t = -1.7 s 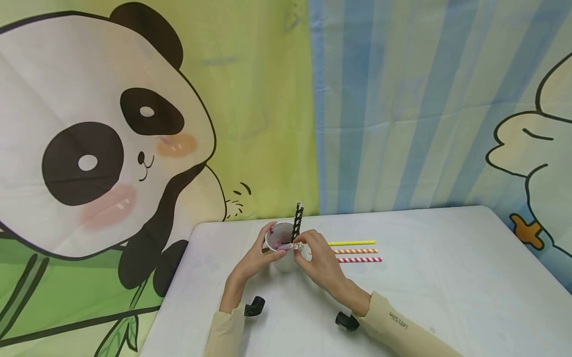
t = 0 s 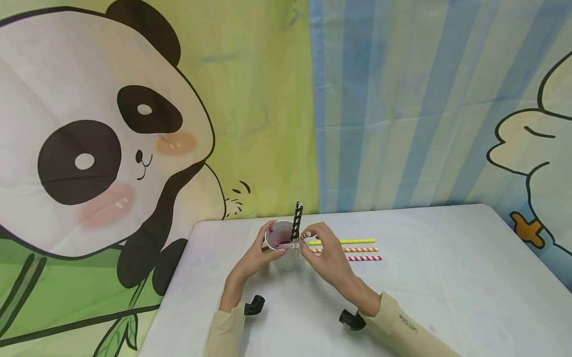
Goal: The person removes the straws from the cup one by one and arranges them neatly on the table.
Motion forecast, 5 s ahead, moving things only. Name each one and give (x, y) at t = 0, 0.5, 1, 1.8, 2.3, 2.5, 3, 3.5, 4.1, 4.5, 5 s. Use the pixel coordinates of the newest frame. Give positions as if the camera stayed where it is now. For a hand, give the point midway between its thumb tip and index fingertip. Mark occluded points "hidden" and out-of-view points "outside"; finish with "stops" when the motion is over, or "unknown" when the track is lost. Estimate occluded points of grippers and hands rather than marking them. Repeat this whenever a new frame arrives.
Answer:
black and white striped straw: (298, 239) (304, 235) (313, 232) (325, 233) (327, 244) (328, 249) (344, 265) stops
right hand: (299, 240) (305, 237) (315, 233) (324, 232) (319, 243) (318, 249) (325, 265) (328, 267) (327, 267) (327, 266) (323, 265)

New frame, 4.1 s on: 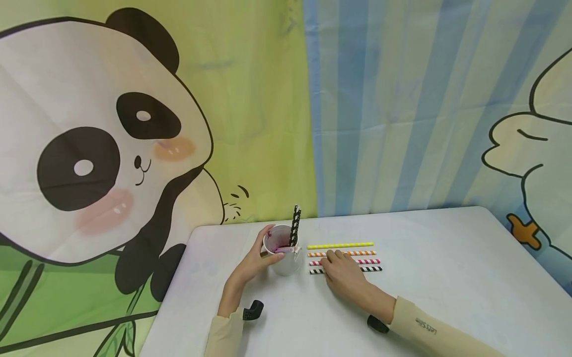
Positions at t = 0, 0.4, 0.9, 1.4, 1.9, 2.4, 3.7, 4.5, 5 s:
pink and white striped straw: hidden hidden hidden hidden (288, 248) (288, 248) (292, 245) (304, 241) (312, 236)
right hand: (326, 271) (326, 270) (321, 268) (314, 261) (301, 254) (290, 252) (296, 246) (308, 242) (317, 238)

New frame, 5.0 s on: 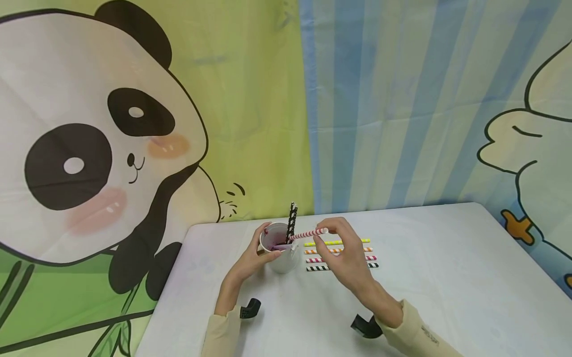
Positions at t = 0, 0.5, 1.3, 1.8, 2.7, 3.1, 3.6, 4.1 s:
pink and white striped straw: (308, 234) (320, 229) (327, 261) (339, 273) (344, 275) stops
right hand: (314, 236) (319, 234) (314, 262) (317, 272) stops

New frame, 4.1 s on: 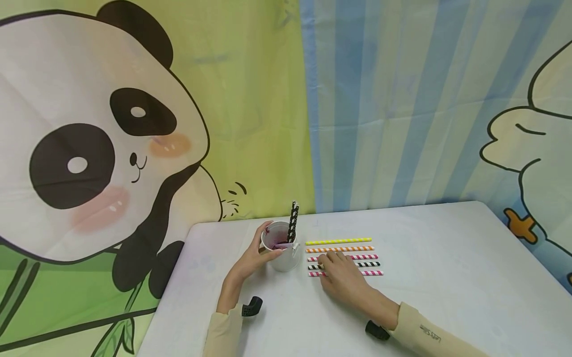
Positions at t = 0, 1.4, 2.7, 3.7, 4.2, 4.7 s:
lavender straw: (284, 246) (285, 246) (287, 245) (293, 243) (300, 241) (307, 245)
right hand: (320, 271) (288, 248) (288, 246) (296, 244) (303, 242) (307, 247)

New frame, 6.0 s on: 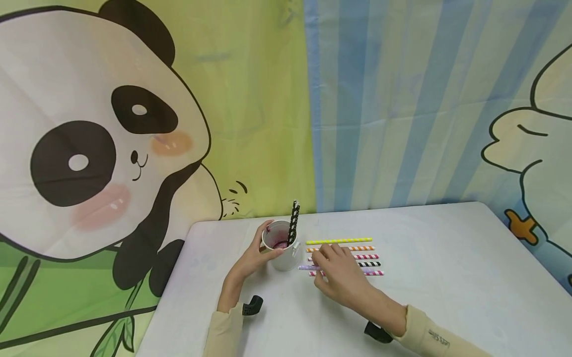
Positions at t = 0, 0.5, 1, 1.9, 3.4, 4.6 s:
lavender straw: (333, 270) (342, 279) (346, 282) stops
right hand: (317, 271) (322, 278) (325, 281) (328, 282) (318, 271) (294, 230)

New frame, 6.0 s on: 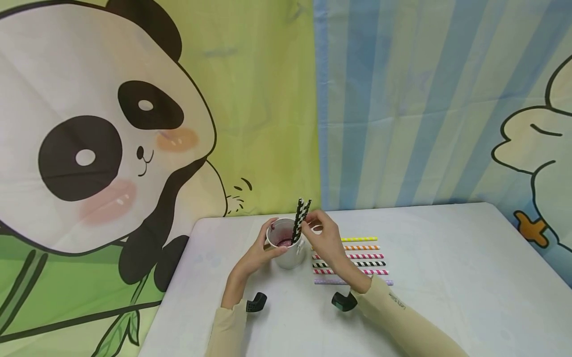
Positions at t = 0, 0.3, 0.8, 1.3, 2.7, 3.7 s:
thin black dotted straw: (303, 219) (304, 217) (310, 213) (318, 213) (368, 238) (398, 240)
right hand: (301, 224) (301, 221) (307, 216) (317, 215) (365, 240) (395, 242)

